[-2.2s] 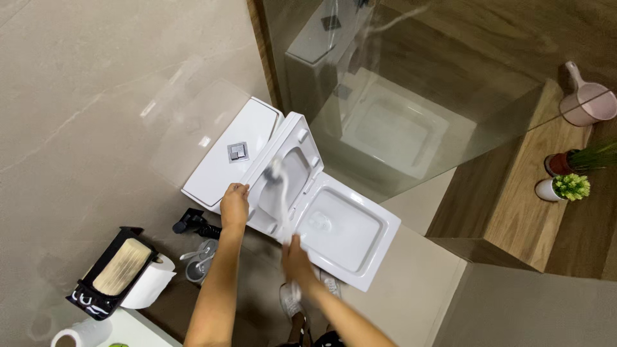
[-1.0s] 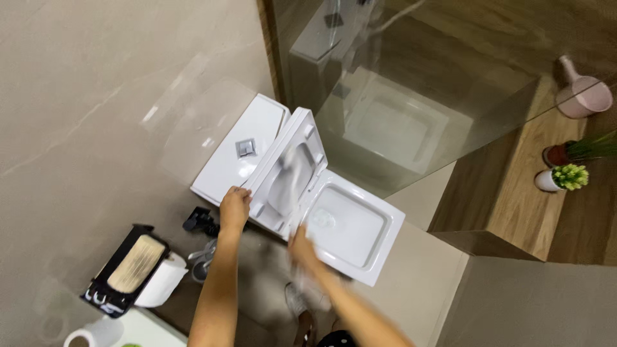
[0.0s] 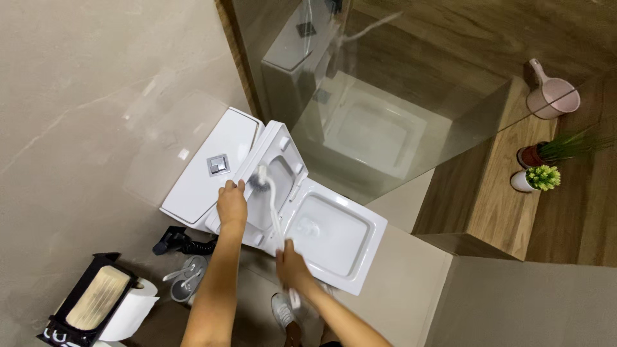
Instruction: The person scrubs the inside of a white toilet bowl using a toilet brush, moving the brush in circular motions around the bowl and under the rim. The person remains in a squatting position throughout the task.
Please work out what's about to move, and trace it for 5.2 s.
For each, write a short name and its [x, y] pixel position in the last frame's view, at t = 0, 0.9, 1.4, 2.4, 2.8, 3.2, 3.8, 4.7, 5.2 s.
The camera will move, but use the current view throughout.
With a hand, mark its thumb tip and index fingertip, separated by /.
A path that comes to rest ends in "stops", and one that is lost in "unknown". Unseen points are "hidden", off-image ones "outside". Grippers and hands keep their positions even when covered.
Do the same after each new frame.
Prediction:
white toilet brush: [276, 220] [319, 183] [317, 179] [309, 174] [311, 176] [340, 188] [308, 213] [309, 199] [298, 214]
left hand: [241, 189]/[243, 183] [237, 199]/[242, 184] [239, 194]/[243, 181] [238, 194]/[241, 182] [238, 198]/[240, 183] [239, 196]/[242, 181] [240, 198]/[243, 178] [241, 199]/[243, 180] [224, 214]/[222, 204]
right hand: [281, 235]/[286, 233] [326, 191]/[327, 193] [324, 191]/[326, 198] [321, 196]/[325, 199] [320, 191]/[321, 191] [349, 205]/[345, 196] [308, 228]/[309, 224] [308, 225]/[306, 227] [298, 225]/[299, 233]

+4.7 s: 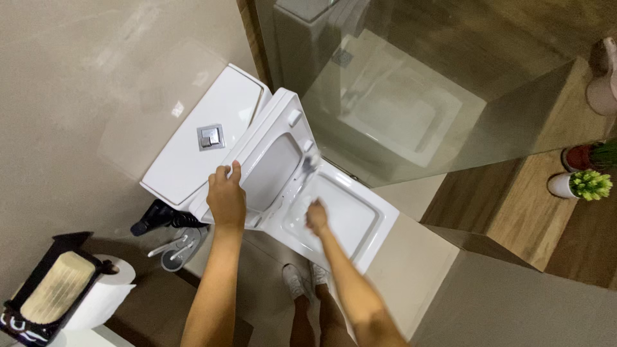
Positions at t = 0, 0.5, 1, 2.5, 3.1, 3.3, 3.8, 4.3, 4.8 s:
white toilet brush: [313, 185] [299, 200] [278, 233] [251, 279] [261, 280] [255, 277] [258, 273] [265, 269] [266, 267]
left hand: [231, 185]/[236, 163] [209, 203]/[208, 191] [204, 207]/[204, 201] [204, 209]/[208, 200] stops
right hand: [308, 214]/[307, 214] [298, 213]/[297, 222] [286, 233]/[282, 240] [250, 300]/[249, 299] [263, 302]/[264, 298] [267, 309]/[269, 298] [270, 305]/[271, 294] [282, 298]/[284, 283] [280, 296]/[281, 291]

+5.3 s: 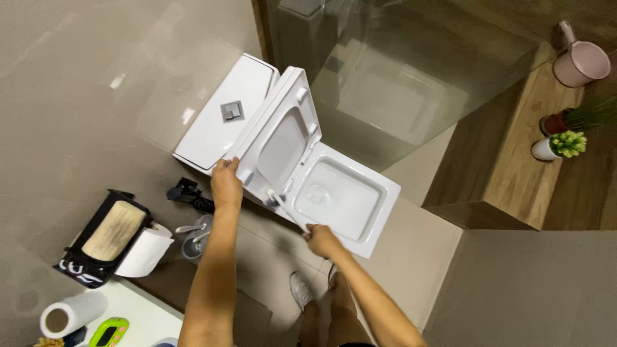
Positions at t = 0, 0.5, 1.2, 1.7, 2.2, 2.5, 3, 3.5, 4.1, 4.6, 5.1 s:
white toilet brush: [292, 215] [286, 202] [329, 144] [297, 179] [331, 203] [307, 208] [316, 189] [315, 201] [329, 188] [335, 163] [339, 170]
left hand: [232, 171]/[237, 157] [233, 174]/[236, 158] [237, 170]/[240, 160] [241, 169]/[239, 168] [249, 175]/[238, 156] [242, 177]/[238, 156] [242, 171]/[240, 157] [246, 170]/[242, 158] [274, 153]/[268, 130] [277, 152]/[269, 133] [306, 172]/[299, 152]
right hand: [303, 232]/[304, 225] [311, 225]/[311, 213] [359, 151]/[353, 147] [314, 208]/[314, 200] [335, 228]/[337, 216] [316, 226]/[317, 211] [320, 222]/[322, 211] [325, 221]/[325, 210] [337, 212]/[337, 198] [344, 194]/[344, 181] [348, 201]/[352, 187]

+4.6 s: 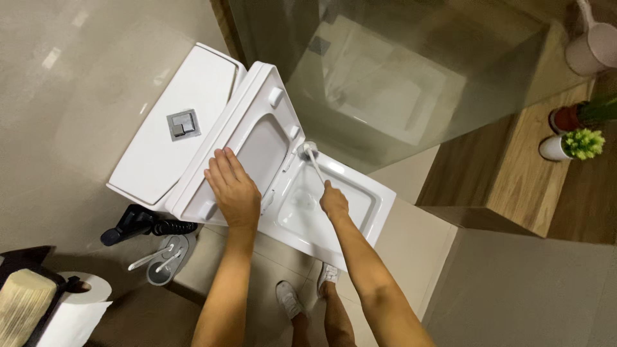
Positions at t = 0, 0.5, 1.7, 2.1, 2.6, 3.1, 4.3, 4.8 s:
white toilet brush: [317, 169] [322, 175] [345, 197] [320, 182] [349, 199] [379, 215] [285, 223] [275, 243]
left hand: [239, 173]/[225, 150] [279, 190]/[269, 166] [293, 197]/[286, 173] [294, 196]/[287, 172] [296, 194]/[290, 170] [295, 193]/[286, 169] [225, 228]/[214, 207] [217, 241]/[207, 219]
right hand: [328, 205]/[328, 188] [332, 211]/[337, 194] [350, 229]/[356, 217] [324, 210]/[330, 202] [344, 223]/[352, 220] [364, 240]/[377, 238] [300, 240]/[301, 231] [289, 280]/[291, 266]

